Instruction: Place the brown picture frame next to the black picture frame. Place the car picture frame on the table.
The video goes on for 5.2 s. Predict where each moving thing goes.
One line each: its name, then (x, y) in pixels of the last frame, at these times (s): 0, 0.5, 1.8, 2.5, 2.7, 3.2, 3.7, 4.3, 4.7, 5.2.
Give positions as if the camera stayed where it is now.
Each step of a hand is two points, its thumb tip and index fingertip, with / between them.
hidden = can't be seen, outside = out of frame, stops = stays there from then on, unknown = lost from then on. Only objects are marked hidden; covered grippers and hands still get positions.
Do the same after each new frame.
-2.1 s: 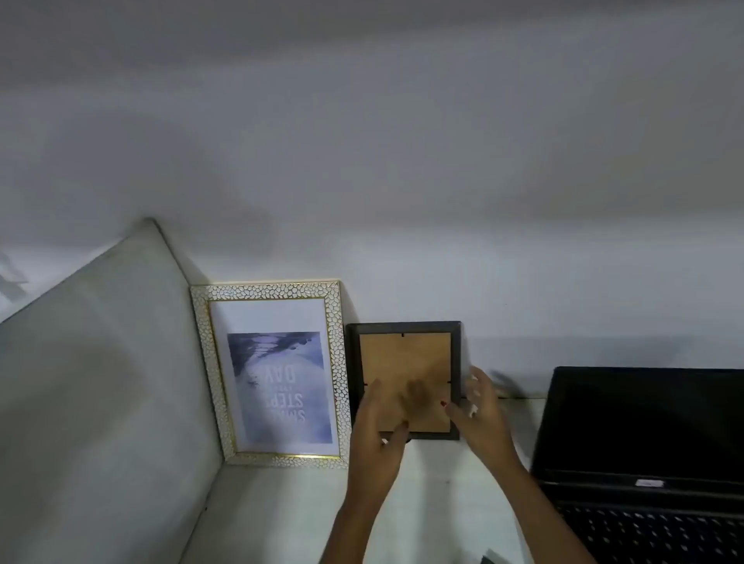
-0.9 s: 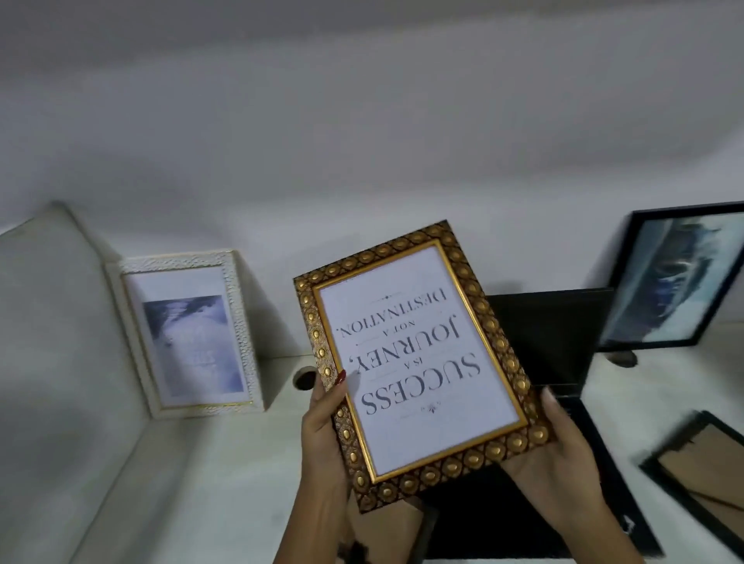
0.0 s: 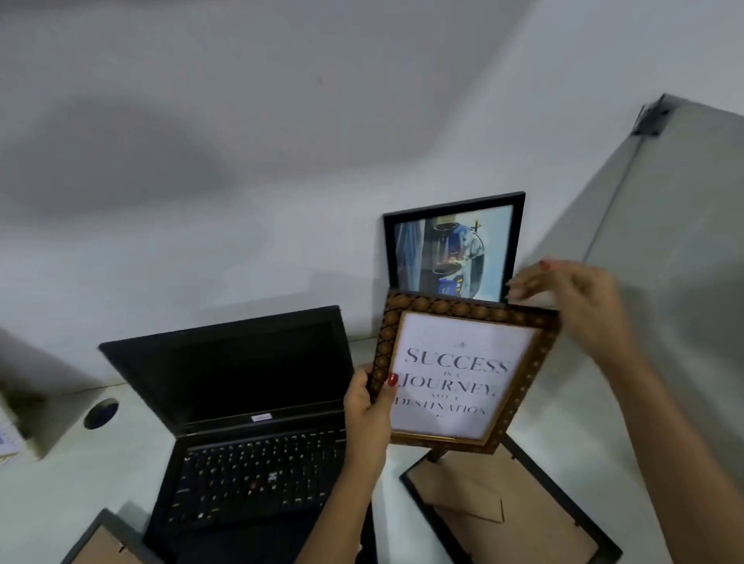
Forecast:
ornate gold-brown frame with Success quote: (457, 374) (444, 337) (404, 317) (393, 315) stops
black frame with car picture: (453, 256) (452, 261) (540, 307) (492, 300) (457, 289) (324, 358) (78, 415) (30, 408) (52, 405) (84, 390)
white patterned frame with Small Steps quote: (12, 430) (12, 430) (12, 430) (12, 430) (12, 430) (12, 430) (12, 430) (12, 430) outside outside
left hand: (397, 377)/(396, 368) (406, 350)/(404, 339) (375, 323)/(358, 324) (441, 350)/(424, 324) (394, 346)/(395, 329) (232, 442)/(291, 409) outside outside outside outside
right hand: (535, 258)/(516, 272) (497, 291)/(498, 284) (584, 328)/(581, 311) (568, 312)/(568, 299) (570, 295)/(576, 269) (378, 452)/(381, 433) (123, 450)/(86, 480) (45, 421)/(45, 425) (81, 408)/(79, 401) (105, 384)/(126, 374)

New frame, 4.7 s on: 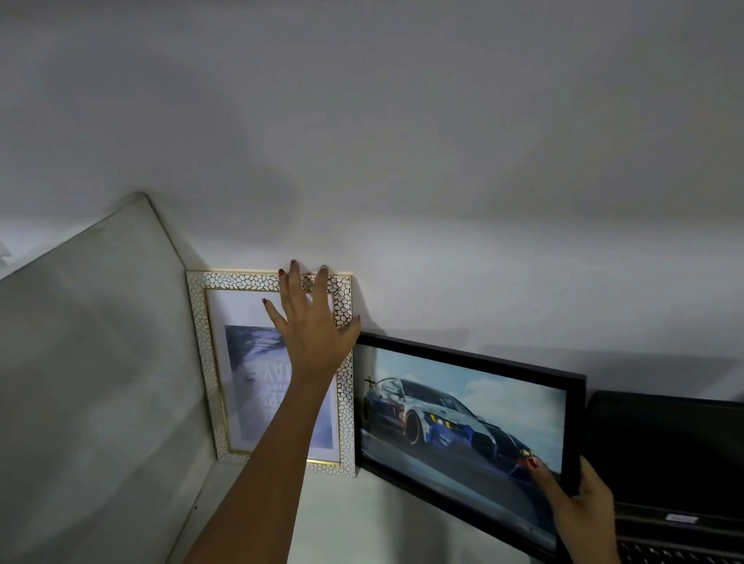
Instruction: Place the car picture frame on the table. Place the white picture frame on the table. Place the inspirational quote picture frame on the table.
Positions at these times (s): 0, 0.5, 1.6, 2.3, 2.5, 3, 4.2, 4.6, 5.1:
black frame with car picture: (465, 440) (414, 408) (380, 383) stops
white patterned frame with Small Steps quote: (274, 372) (260, 384) (321, 495) outside outside outside outside stops
left hand: (356, 318)/(325, 271) (343, 329)/(313, 298) (192, 351)/(161, 399) (443, 522)/(442, 498) outside outside outside outside outside
right hand: (527, 461)/(532, 454) (467, 415)/(480, 405) outside/(512, 505) outside unknown

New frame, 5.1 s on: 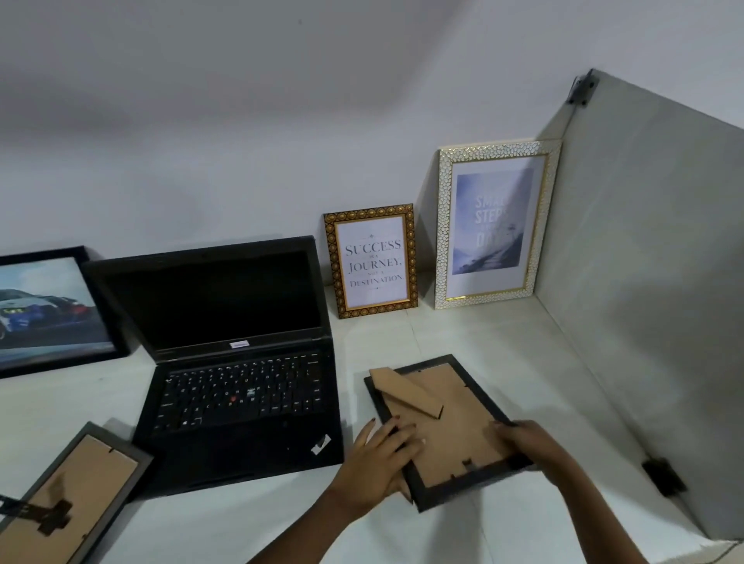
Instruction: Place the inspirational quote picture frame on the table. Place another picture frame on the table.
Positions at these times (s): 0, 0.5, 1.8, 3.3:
dark brown frame with Stay Focused quote: (448, 428) (259, 413) outside outside
gray-black frame with black plastic stand: (70, 500) (70, 500) (70, 500) (384, 417)
left hand: (414, 474)/(422, 440) (148, 352)/(196, 371) outside (350, 367)/(368, 383)
right hand: (491, 421)/(494, 434) (284, 381)/(300, 379) outside (452, 392)/(432, 392)

